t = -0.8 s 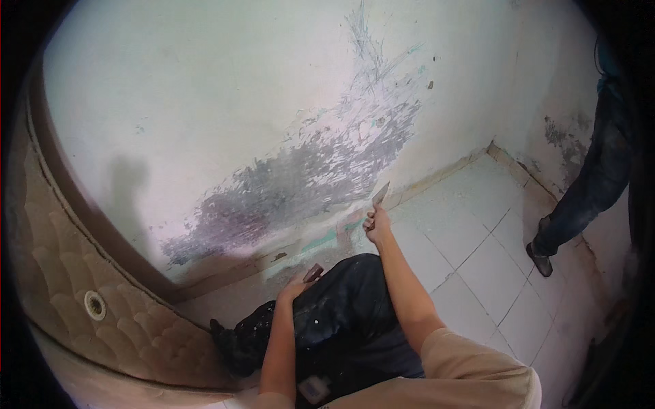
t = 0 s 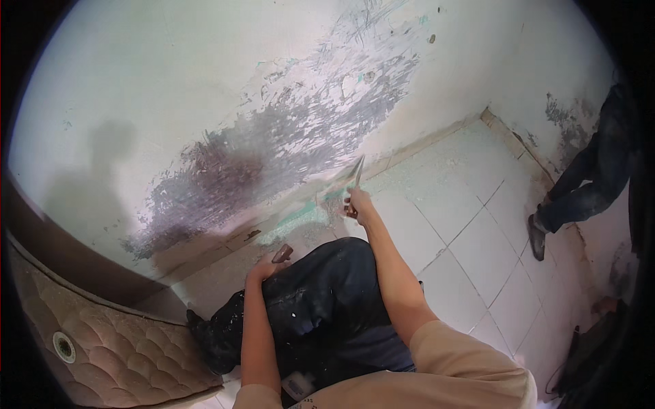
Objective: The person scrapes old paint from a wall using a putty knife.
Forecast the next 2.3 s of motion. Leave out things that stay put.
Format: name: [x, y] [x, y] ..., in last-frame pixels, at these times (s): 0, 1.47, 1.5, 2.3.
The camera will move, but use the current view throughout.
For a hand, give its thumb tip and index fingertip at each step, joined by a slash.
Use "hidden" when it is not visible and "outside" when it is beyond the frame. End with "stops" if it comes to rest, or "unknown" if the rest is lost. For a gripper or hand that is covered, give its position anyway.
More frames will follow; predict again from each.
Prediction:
putty knife with yellow handle: [356, 182] [375, 189] [383, 179] [401, 72]
right hand: [350, 187]/[348, 193] [376, 194]/[371, 202] [383, 183]/[379, 190] [401, 90]/[404, 104]

